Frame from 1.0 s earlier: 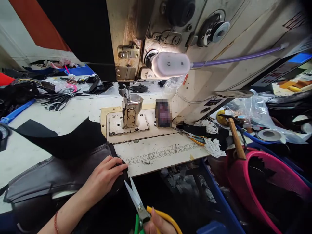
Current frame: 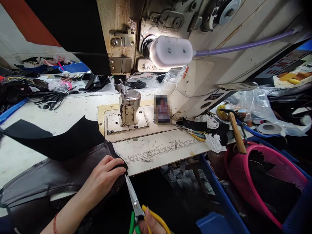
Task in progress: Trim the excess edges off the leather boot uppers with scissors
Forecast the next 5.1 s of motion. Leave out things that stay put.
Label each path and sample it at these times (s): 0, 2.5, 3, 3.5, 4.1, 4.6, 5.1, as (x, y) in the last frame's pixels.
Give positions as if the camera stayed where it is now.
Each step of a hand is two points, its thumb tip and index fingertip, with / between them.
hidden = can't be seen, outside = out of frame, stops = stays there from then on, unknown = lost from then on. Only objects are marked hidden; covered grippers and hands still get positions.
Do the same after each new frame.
dark brown leather boot upper with black lining: (61, 170) (67, 170) (74, 164) (62, 177) (58, 174) stops
scissors with yellow and green handles: (138, 210) (135, 200) hidden hidden (137, 205) (136, 200) (137, 198)
left hand: (119, 169)/(126, 171) (123, 173)/(124, 177) (121, 174)/(122, 178) (118, 184)/(120, 190) (117, 184)/(118, 190) (121, 176)/(118, 179) (122, 178)/(121, 185)
right hand: (148, 204)/outside (142, 199)/outside unknown

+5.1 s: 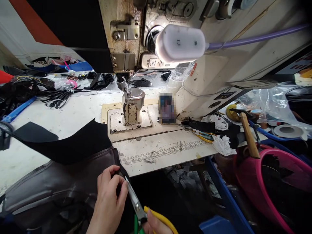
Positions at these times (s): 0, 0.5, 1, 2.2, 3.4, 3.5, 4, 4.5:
dark brown leather boot upper with black lining: (62, 174) (61, 176) (61, 177) (64, 174) (68, 176) (68, 177) (68, 176) (68, 185)
scissors with yellow and green handles: (139, 199) (139, 197) (151, 204) (138, 205) (130, 212) (129, 210) (128, 204) (132, 210)
left hand: (124, 179)/(123, 185) (123, 185)/(123, 192) (127, 175)/(123, 175) (121, 188)/(122, 191) (117, 181)/(117, 185) (117, 181)/(118, 185) (118, 180)/(117, 188) (121, 191)/(121, 199)

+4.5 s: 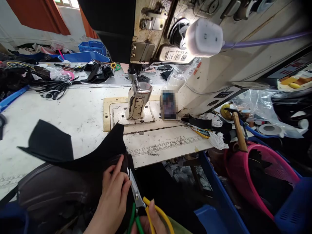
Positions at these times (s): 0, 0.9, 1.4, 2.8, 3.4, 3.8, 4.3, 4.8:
dark brown leather boot upper with black lining: (76, 175) (76, 179) (80, 180) (112, 166) (111, 168) (113, 167) (111, 167) (110, 168)
scissors with yellow and green handles: (138, 198) (134, 179) (142, 171) (164, 146) (157, 145) (154, 145) (144, 148) (145, 152)
left hand: (127, 181)/(128, 188) (130, 183)/(126, 193) (113, 183)/(118, 182) (137, 147)/(137, 151) (138, 146)/(139, 148) (139, 145)/(138, 148) (137, 141)/(136, 144) (138, 140)/(135, 143)
right hand: (149, 197)/outside (145, 180)/(127, 207) (147, 171)/(137, 193) (171, 148)/(172, 143) (166, 146)/(167, 142) (161, 147)/(161, 142) (152, 149)/(151, 144) (155, 154)/(156, 149)

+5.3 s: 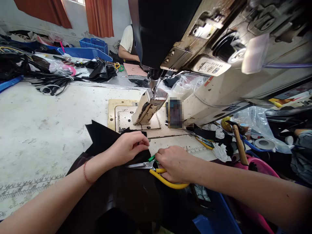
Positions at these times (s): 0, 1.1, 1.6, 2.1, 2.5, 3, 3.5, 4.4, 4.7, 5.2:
dark brown leather boot upper with black lining: (117, 182) (111, 192) (109, 193) (107, 197) (104, 198) (102, 198) (101, 200) (101, 204) stops
scissors with yellow and green handles: (150, 165) (146, 165) (144, 164) (143, 163) (144, 160) (143, 160) (142, 157) (138, 166) (136, 165) (135, 169)
left hand: (147, 146)/(146, 148) (124, 163)/(121, 169) (123, 163)/(119, 169) (121, 163)/(118, 168) (121, 164)/(117, 169) (121, 164)/(117, 170) (119, 164)/(116, 169) (95, 166)/(93, 168) (109, 182)/(118, 173) (115, 169)/(113, 174)
right hand: (162, 169)/(161, 162) (159, 168)/(159, 163) (158, 166)/(155, 161) (159, 164)/(156, 162) (157, 160)/(155, 157) (155, 162)/(153, 159) (154, 156)/(152, 153) (156, 162)/(153, 163) (149, 156)/(150, 159) (151, 162)/(149, 163)

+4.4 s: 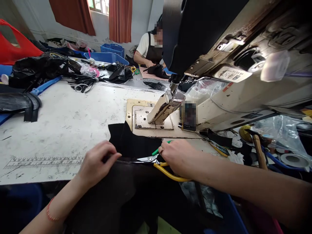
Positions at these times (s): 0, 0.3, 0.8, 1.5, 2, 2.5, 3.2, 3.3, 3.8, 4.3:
dark brown leather boot upper with black lining: (124, 182) (122, 186) (123, 185) (115, 185) (114, 181) (113, 184) (114, 184) (117, 183) (107, 195) (108, 190)
scissors with yellow and green handles: (153, 159) (152, 158) (152, 161) (148, 161) (143, 164) (145, 164) (135, 161) (133, 164) (134, 160) (132, 157)
left hand: (119, 152)/(119, 153) (128, 169)/(135, 163) (133, 158)/(132, 162) (136, 157)/(131, 162) (134, 149)/(129, 151) (132, 164)/(126, 163) (130, 152)/(125, 152) (115, 141)/(112, 140) (106, 169)/(110, 166) (108, 171)/(114, 166)
right hand: (170, 158)/(167, 159) (164, 152)/(164, 155) (167, 156)/(165, 157) (162, 160)/(159, 158) (156, 164)/(153, 161) (159, 168)/(154, 163) (147, 165)/(144, 161) (148, 164)/(145, 160) (153, 163)/(147, 158) (148, 159)/(144, 155)

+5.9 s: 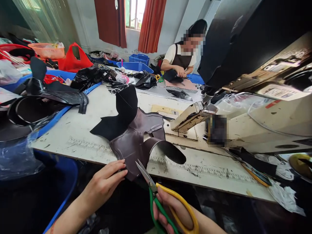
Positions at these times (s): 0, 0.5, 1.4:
scissors with yellow and green handles: (153, 187) (158, 202) (145, 193)
right hand: (158, 185)/(155, 221) (164, 201)/outside (150, 191)/(156, 230)

